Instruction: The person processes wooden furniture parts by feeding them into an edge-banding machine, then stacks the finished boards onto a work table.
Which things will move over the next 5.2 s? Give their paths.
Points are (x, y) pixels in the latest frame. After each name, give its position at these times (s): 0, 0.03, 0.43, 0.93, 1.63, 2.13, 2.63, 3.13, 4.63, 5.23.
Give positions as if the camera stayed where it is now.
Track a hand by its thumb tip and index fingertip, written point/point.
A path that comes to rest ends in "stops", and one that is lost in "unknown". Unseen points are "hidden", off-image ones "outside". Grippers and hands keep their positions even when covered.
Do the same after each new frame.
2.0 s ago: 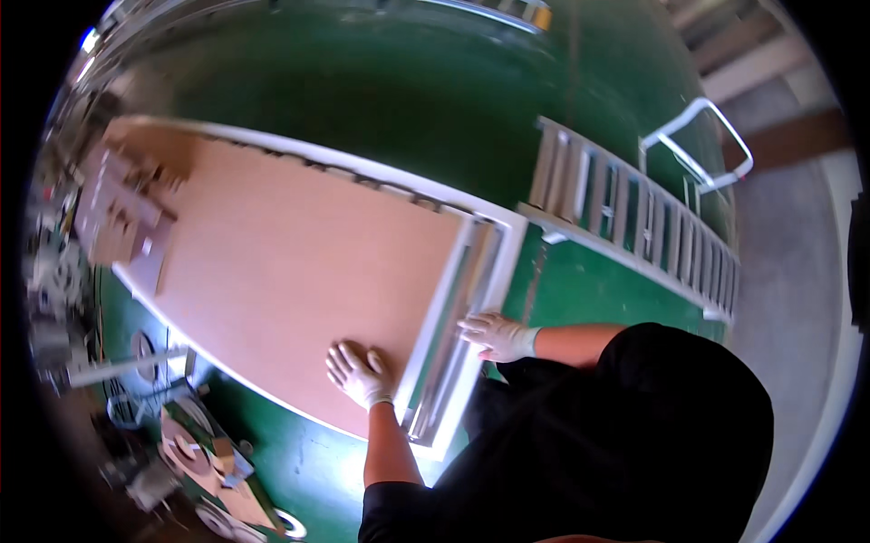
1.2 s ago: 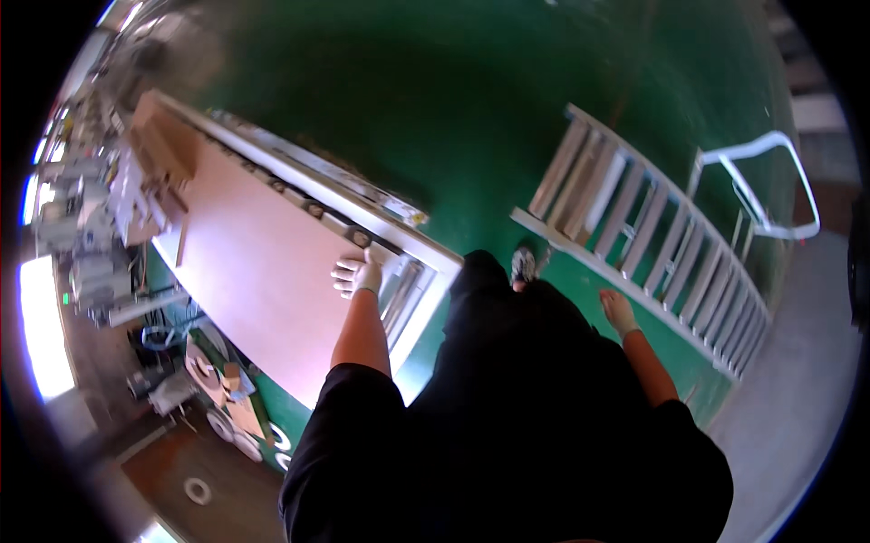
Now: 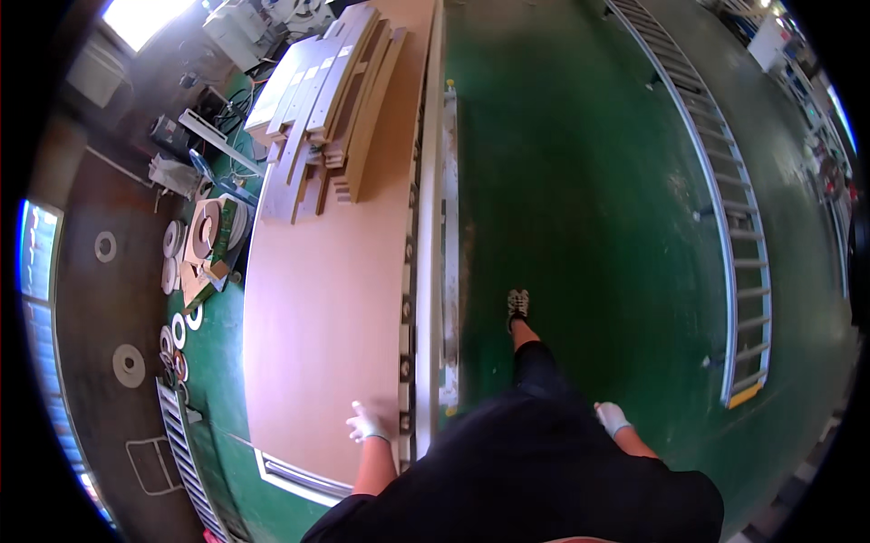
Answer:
left hand: (362, 405)/(352, 420) (352, 397)/(351, 415) (378, 301)/(347, 337) (341, 310)/(331, 334) (317, 232)/(313, 239) (320, 222)/(309, 231) (323, 229)/(313, 240) (311, 206)/(309, 210) (320, 232)/(306, 233) (316, 233)/(299, 235)
right hand: (592, 404)/(596, 410) (593, 398)/(598, 405) (570, 187)/(572, 191) (424, 123)/(424, 131) (399, 91)/(392, 109) (393, 84)/(390, 101) (403, 88)/(407, 102) (398, 106)/(401, 117) (267, 39)/(260, 45) (286, 113)/(291, 113)

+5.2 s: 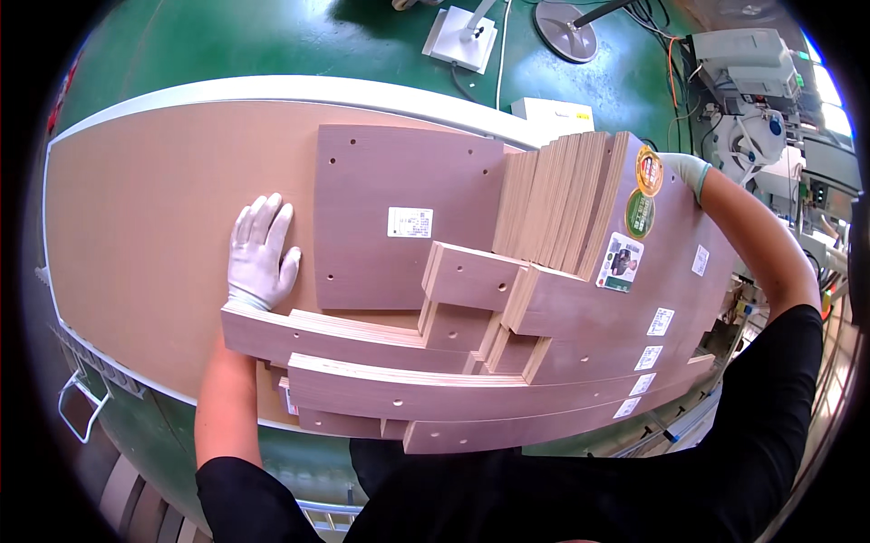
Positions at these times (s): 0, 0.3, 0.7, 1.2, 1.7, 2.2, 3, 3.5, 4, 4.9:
left hand: (290, 250)/(285, 209) (291, 249)/(286, 206) (291, 246)/(287, 205) (298, 244)/(293, 213) (377, 377)/(376, 343) (478, 364)/(468, 333) (630, 357)/(629, 343) (641, 349)/(630, 344) (654, 368)/(647, 364) (613, 398)/(606, 382)
right hand: (621, 171)/(617, 170) (621, 173)/(616, 174) (634, 117)/(625, 114) (646, 446)/(656, 430) (501, 494)/(498, 488) (528, 483)/(526, 478) (625, 425)/(623, 420) (620, 407)/(616, 407) (686, 328)/(683, 325) (700, 244)/(685, 236)

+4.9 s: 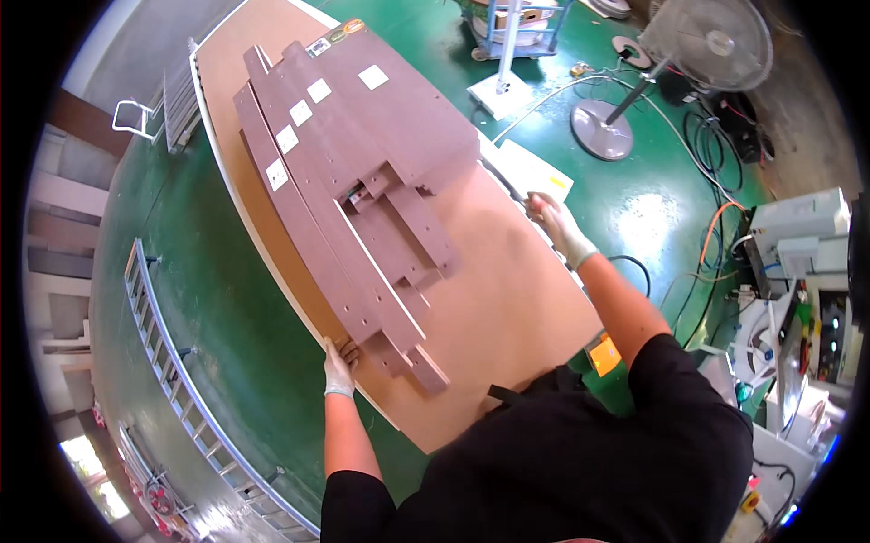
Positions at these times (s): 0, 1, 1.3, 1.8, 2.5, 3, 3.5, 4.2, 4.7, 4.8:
stack of brown wooden boards: (353, 190) (346, 217) (343, 215) (346, 211) (367, 245) (374, 233) (354, 214) stops
brown panel with round stickers: (387, 92) (387, 140) (388, 137) (394, 137) (415, 156) (392, 135) (361, 137) (514, 312) (639, 538) (646, 538)
right hand: (530, 200)/(523, 198) (426, 133)/(420, 122) (430, 138)/(424, 128) (436, 148)/(432, 137) (451, 173)/(449, 162) (518, 228)/(503, 239) (466, 206)/(464, 226) (584, 364)/(580, 345) outside/(611, 528) outside/(597, 539)

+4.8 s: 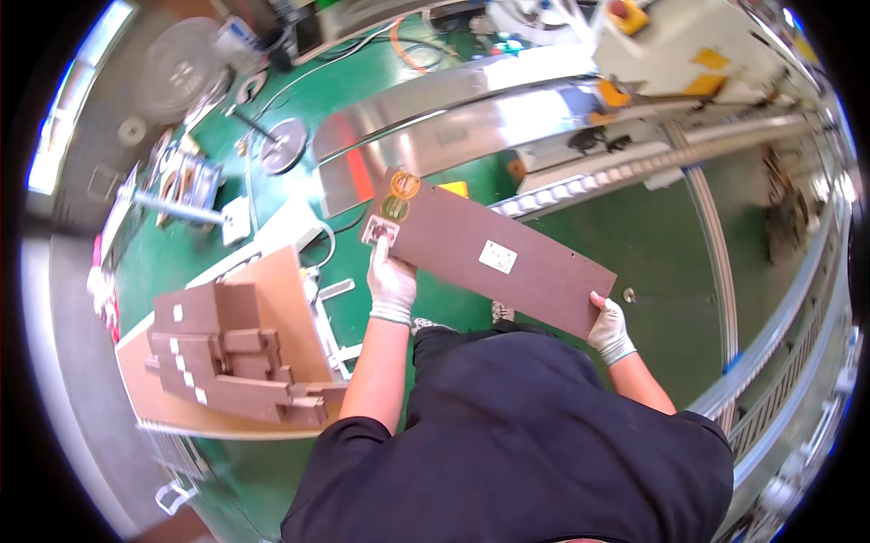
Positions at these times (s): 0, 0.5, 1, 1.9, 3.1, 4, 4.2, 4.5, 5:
brown panel with round stickers: (492, 255) (543, 208) (522, 175) (641, 136) (702, 158) hidden hidden hidden hidden
brown panel with white label: (185, 311) (185, 311) (185, 311) (185, 311) (185, 311) (191, 309) (194, 312) (217, 288) (275, 257)
left hand: (378, 236)/(390, 225) (448, 186)/(453, 201) (455, 179)/(467, 191) (596, 135)/(606, 149) (335, 253)/(346, 252) (223, 320)/(238, 306) (232, 318)/(243, 306) (295, 285)/(302, 271) (314, 280)/(325, 262)
right hand: (590, 294)/(581, 284) (595, 306)/(583, 302) (561, 308)/(548, 301) (671, 245)/(655, 246) (560, 185)/(560, 181) (568, 175)/(570, 175) (567, 174)/(568, 173) (426, 197)/(421, 197) (382, 215)/(374, 215)

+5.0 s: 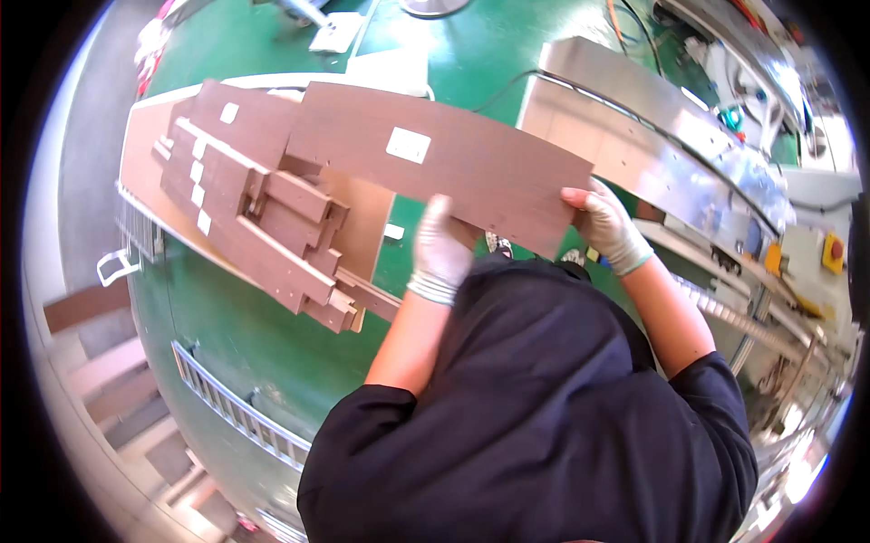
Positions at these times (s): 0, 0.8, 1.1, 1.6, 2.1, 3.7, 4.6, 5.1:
brown panel with white label: (432, 156) (693, 301) (702, 287) (737, 303) (745, 328) (793, 375) hidden hidden
brown panel with white label: (242, 119) (242, 119) (242, 119) (242, 119) (242, 119) (258, 108) (365, 139) (647, 186)
left hand: (442, 195)/(460, 174) (669, 248)/(669, 237) (653, 194)/(671, 161) (639, 186)/(656, 153) (641, 190)/(658, 158) (293, 141)/(313, 142) (479, 201)/(490, 184) (461, 70)/(488, 69)
right hand: (572, 193)/(553, 175) (648, 390)/(643, 376) (646, 372)/(645, 363) (692, 385)/(684, 371) (721, 394)/(715, 381) (709, 281)/(709, 278) (504, 154)/(489, 147) (690, 283)/(681, 268)

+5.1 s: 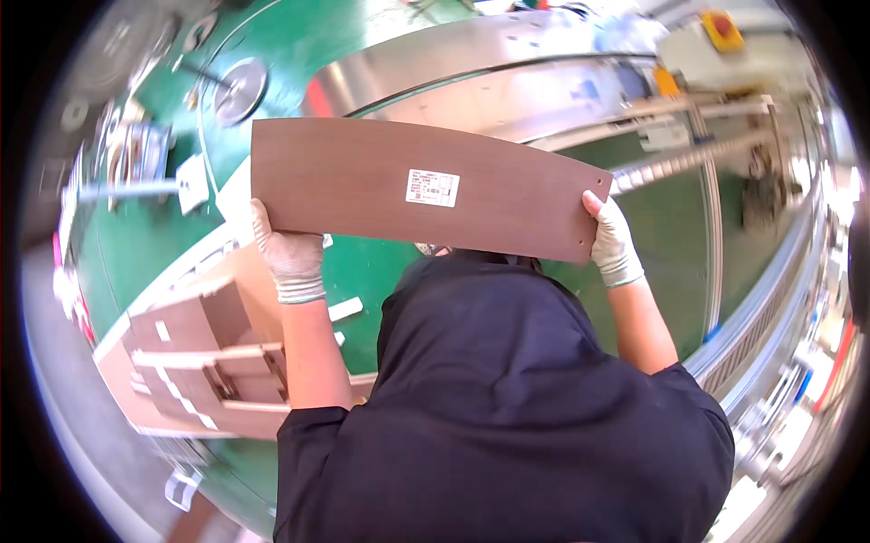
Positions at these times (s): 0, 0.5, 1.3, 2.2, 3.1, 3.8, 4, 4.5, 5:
brown panel with white label: (428, 187) (596, 203) (666, 150) (733, 150) (762, 163) hidden hidden hidden hidden
brown panel with white label: (170, 329) (170, 329) (170, 329) (170, 329) (170, 329) (171, 331) (176, 326) (221, 310) (375, 218)
left hand: (251, 202)/(273, 175) (474, 101)/(484, 116) (486, 159)/(492, 115) (473, 158)/(477, 114) (263, 296)/(269, 289) (217, 329)/(225, 319) (221, 319)/(229, 308) (336, 267)/(344, 242) (237, 269)/(245, 244)
right hand: (588, 190)/(573, 178) (629, 298)/(613, 285) (676, 254)/(660, 247) (708, 228)/(704, 220) (589, 152)/(592, 150) (594, 144)/(599, 144) (592, 140)/(594, 141) (326, 234)/(323, 240) (526, 182)/(503, 173)

